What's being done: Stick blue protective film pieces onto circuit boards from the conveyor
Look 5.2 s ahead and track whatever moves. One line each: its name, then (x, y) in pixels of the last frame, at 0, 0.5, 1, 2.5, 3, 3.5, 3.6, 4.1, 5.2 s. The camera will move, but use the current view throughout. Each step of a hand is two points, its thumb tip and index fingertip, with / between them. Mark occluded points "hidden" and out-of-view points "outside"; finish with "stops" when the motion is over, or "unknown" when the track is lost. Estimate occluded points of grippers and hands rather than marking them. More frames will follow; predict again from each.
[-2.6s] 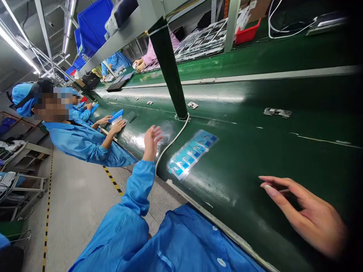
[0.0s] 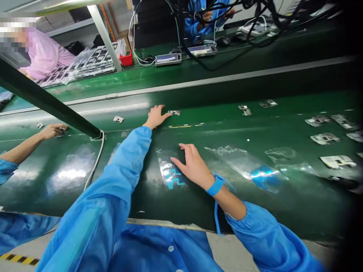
small circuit board: (174, 113) (152, 134) (13, 156) hidden hidden hidden hidden hidden hidden
small circuit board: hidden hidden hidden outside (348, 155) (336, 144) (287, 139) (141, 152) (158, 170)
blue protective film piece: (172, 173) (172, 173) (172, 173) (172, 173) (172, 173) (172, 173) (172, 173) (172, 173) (172, 165)
left hand: (168, 116)/(166, 108) (148, 138)/(146, 135) (64, 147)/(58, 146) unknown
right hand: (174, 158)/(178, 146) (174, 159)/(177, 149) (172, 159)/(175, 152) (200, 149)/(200, 143) unknown

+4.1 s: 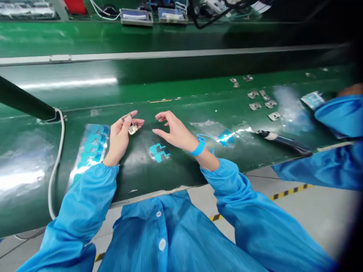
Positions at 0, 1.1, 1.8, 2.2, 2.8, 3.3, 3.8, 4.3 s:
small circuit board: (132, 125) (145, 148) (129, 130) (138, 121) (144, 126) (145, 131) (144, 133) (145, 134)
blue protective film piece: (157, 149) (156, 141) (156, 116) (158, 117) (154, 125) (149, 132) stops
left hand: (133, 116)/(138, 112) (153, 155)/(154, 138) (132, 119)/(142, 116) (137, 120)/(140, 114) (146, 126)/(146, 119) (142, 122)/(151, 122) stops
right hand: (153, 133)/(155, 122) (160, 150)/(154, 147) (162, 122)/(154, 114) (159, 120)/(161, 123) (154, 134)/(157, 132) (151, 139)/(156, 139) stops

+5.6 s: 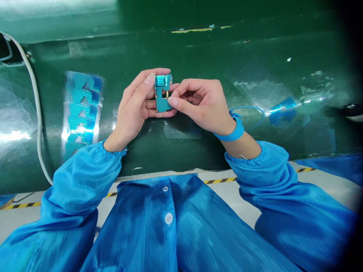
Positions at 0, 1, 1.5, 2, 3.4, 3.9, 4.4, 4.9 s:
small circuit board: (163, 93) (164, 92) (164, 93) (164, 93) (171, 77) (169, 86) (172, 85) (177, 82)
blue protective film piece: (163, 93) (164, 93) (164, 94) (164, 94) (171, 78) (169, 87) (173, 86) (178, 83)
left hand: (156, 73)/(170, 74) (159, 85)/(168, 73) (164, 103)/(169, 73) (167, 102)/(169, 73) (174, 93)/(163, 63) (168, 86)/(164, 80) (169, 86)/(165, 79) (165, 82)/(163, 79)
right hand: (162, 105)/(175, 104) (165, 103)/(173, 104) (164, 104)/(174, 105) (164, 104)/(174, 106) (167, 99)/(173, 100) (165, 105)/(173, 108) stops

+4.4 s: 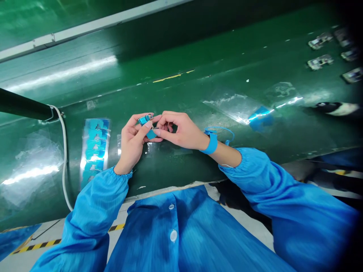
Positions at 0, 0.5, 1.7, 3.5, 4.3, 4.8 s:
small circuit board: (148, 127) (148, 127) (171, 89) (243, 30) stops
blue protective film piece: (148, 128) (148, 127) (171, 90) (242, 30) stops
left hand: (153, 121)/(151, 116) (150, 120)/(150, 117) (148, 119)/(142, 103) unknown
right hand: (154, 132)/(160, 133) (154, 132)/(160, 133) (166, 97)/(171, 98) unknown

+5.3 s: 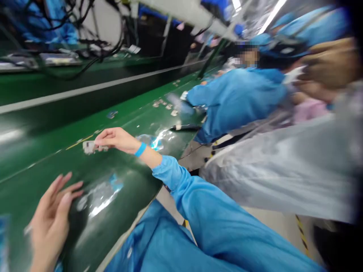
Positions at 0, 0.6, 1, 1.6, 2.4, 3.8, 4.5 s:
small circuit board: (94, 147) (101, 192) (102, 201) (70, 198) (49, 199) (62, 190) (75, 185)
blue protective film piece: (113, 183) (113, 188) (113, 191) (83, 146) (77, 164) (64, 186) (66, 190)
left hand: (76, 193)/(65, 174) (102, 198)/(100, 183) (103, 198)/(104, 188) (63, 191)/(75, 187) (52, 192)/(53, 190) (62, 188)/(56, 176) (45, 188)/(65, 176)
right hand: (91, 144)/(94, 142) (114, 193)/(105, 182) (113, 194)/(108, 186) (86, 151)/(76, 148) (74, 170)/(81, 165) (70, 191)/(76, 186) (67, 197)/(81, 190)

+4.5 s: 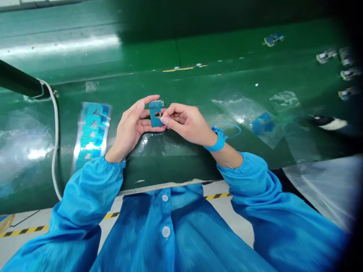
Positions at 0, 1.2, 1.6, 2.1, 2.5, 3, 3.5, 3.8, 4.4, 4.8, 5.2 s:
small circuit board: (157, 113) (157, 114) (157, 114) (157, 115) (157, 115) (157, 115) (157, 113) (157, 111) (154, 110) (153, 117) (151, 119)
left hand: (146, 100)/(159, 98) (147, 100)/(161, 99) (148, 100)/(160, 98) (148, 100)/(161, 98) (147, 101)/(161, 99) (147, 102)/(161, 99) (164, 120)/(158, 97) (163, 121)/(156, 95) (163, 117)/(152, 95) (160, 111)/(157, 104) (161, 111)/(156, 107)
right hand: (158, 122)/(165, 123) (158, 122)/(166, 123) (158, 122)/(166, 122) (158, 122)/(166, 122) (158, 123)/(167, 123) (158, 123)/(166, 123) (159, 121)/(166, 122) (165, 113)/(166, 119) (160, 119)/(165, 119) (155, 127)/(166, 128) (156, 129)/(164, 129)

